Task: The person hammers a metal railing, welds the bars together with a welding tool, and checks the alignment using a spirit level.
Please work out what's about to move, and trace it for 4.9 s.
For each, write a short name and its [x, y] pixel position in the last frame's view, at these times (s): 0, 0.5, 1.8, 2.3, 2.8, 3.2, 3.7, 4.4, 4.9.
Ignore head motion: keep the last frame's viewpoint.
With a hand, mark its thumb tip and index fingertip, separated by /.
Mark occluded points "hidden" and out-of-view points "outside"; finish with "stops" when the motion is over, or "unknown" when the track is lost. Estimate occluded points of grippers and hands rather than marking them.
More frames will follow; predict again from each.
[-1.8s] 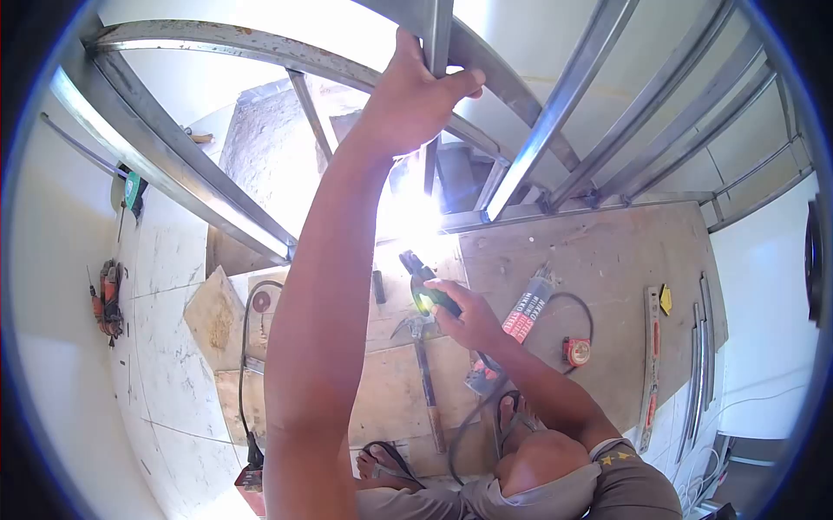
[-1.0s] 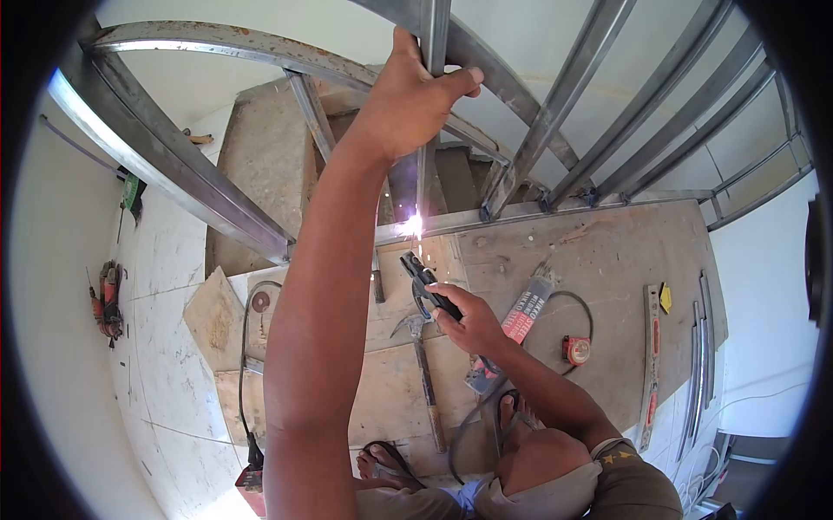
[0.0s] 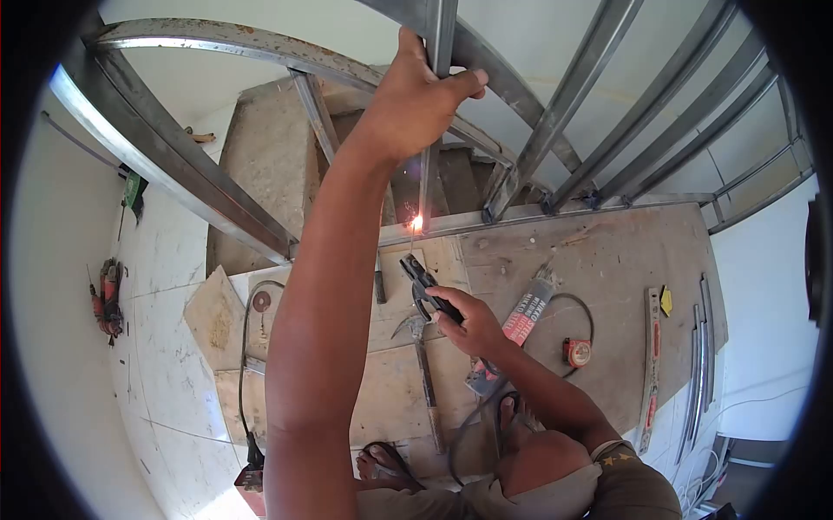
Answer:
black welding electrode holder: [428, 286] [432, 285] [435, 285] [434, 284] [441, 309] [502, 292] [472, 277] [465, 272] [464, 270]
left hand: [487, 77]/[452, 55] [492, 73]/[457, 50] [491, 72]/[456, 49] [490, 72]/[454, 51] [486, 76]/[453, 54] [488, 74]/[470, 63] stops
right hand: [440, 317]/[432, 292] [442, 313]/[435, 288] [444, 314]/[436, 289] [444, 312]/[436, 287] [458, 343]/[451, 313] [509, 310]/[511, 283] [483, 294]/[483, 266] [474, 290]/[475, 262] [473, 291]/[475, 261]

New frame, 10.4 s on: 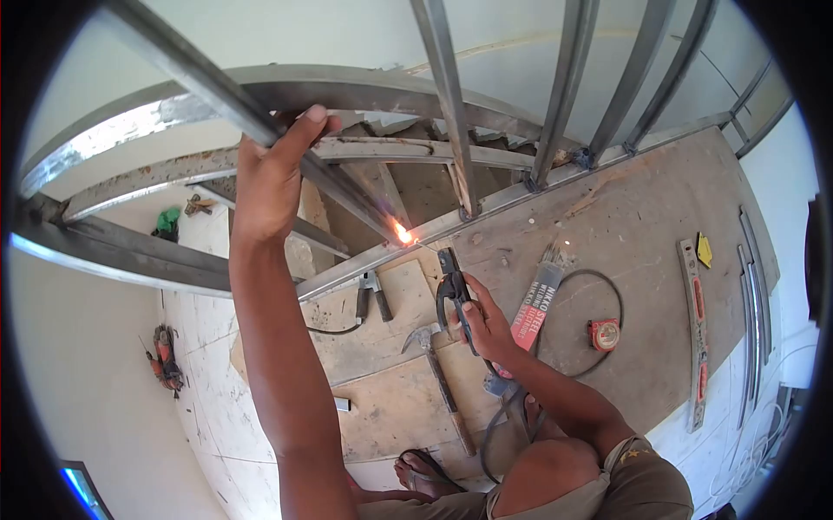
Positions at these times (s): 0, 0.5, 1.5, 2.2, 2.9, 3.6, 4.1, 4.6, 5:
left hand: [315, 109]/[316, 104] [320, 127]/[281, 126] [321, 186]/[267, 151] [328, 188]/[275, 152] stops
right hand: [466, 307]/[463, 278] [478, 320]/[465, 291] [476, 287]/[469, 261] [469, 285]/[462, 260] [471, 290]/[461, 264] [469, 284]/[465, 259] stops

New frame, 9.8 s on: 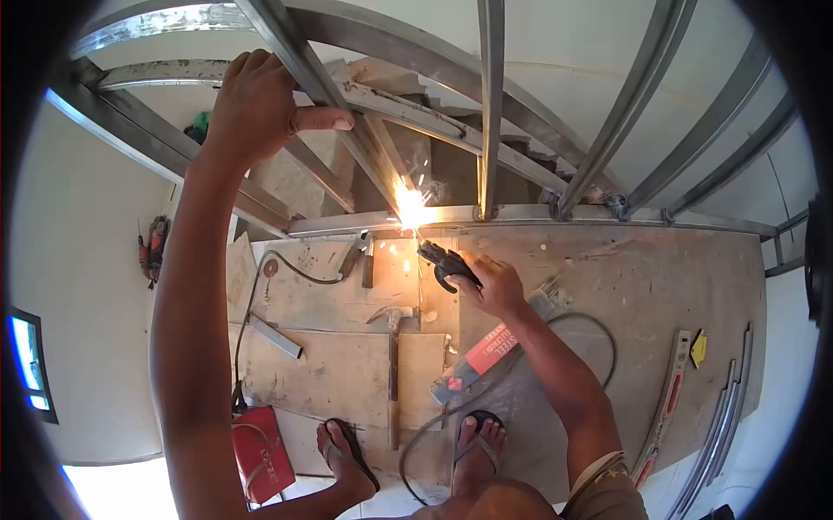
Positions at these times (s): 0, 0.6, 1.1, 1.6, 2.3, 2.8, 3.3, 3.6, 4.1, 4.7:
black welding electrode holder: [448, 263] [447, 260] [447, 260] [501, 271] [568, 380] [513, 381] [571, 406] [575, 398] [569, 413] [569, 413]
left hand: [346, 127]/[309, 89] [346, 133]/[311, 82] [348, 131]/[314, 84] [344, 129]/[311, 82] [332, 68]/[298, 60] [272, 69]/[281, 45] [283, 103]/[295, 53] [275, 96]/[289, 44] [170, 62]/[243, 40] [185, 53]/[258, 42]
right hand: [455, 280]/[463, 256] [453, 275]/[461, 254] [452, 275]/[461, 252] [500, 291]/[500, 271] [531, 396]/[600, 345] [489, 391]/[616, 276] [602, 384]/[590, 394] [596, 377]/[595, 390] [501, 369]/[518, 355] [439, 398]/[448, 389]

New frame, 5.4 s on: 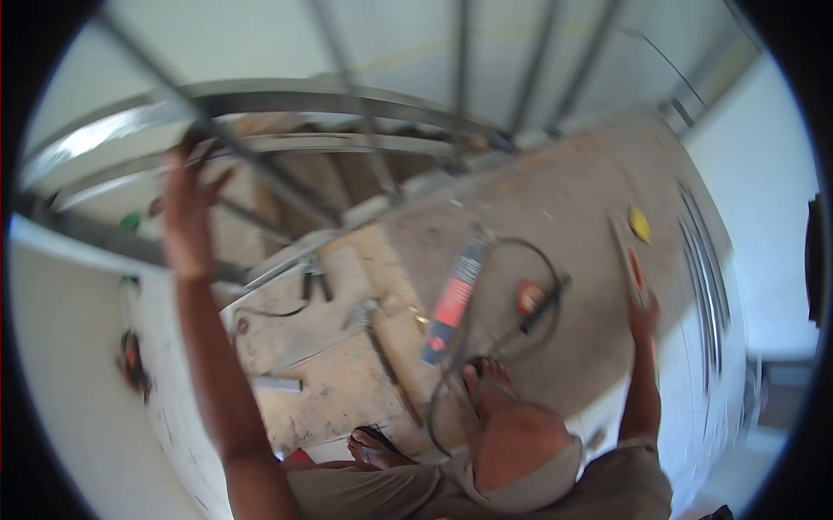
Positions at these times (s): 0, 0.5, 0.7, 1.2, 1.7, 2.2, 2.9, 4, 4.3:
silver and orange spirit level: [636, 292] [659, 297] [687, 206] [272, 118] [259, 119] [266, 123] [301, 139] [371, 5] [199, 251]
left hand: [164, 163]/[193, 127] [168, 154]/[193, 129] [194, 143]/[198, 119] [187, 152]/[198, 122] [206, 141]/[192, 120] [212, 144]/[190, 119] [116, 165]/[133, 123] [245, 226]/[247, 198] [52, 234]/[109, 134]
right hand: [633, 297]/[650, 293] [640, 306]/[665, 299] [654, 239]/[679, 227] [237, 158]/[272, 124] [234, 158]/[263, 124] [254, 160]/[281, 127] [281, 161]/[275, 120] outside [252, 295]/[247, 245]

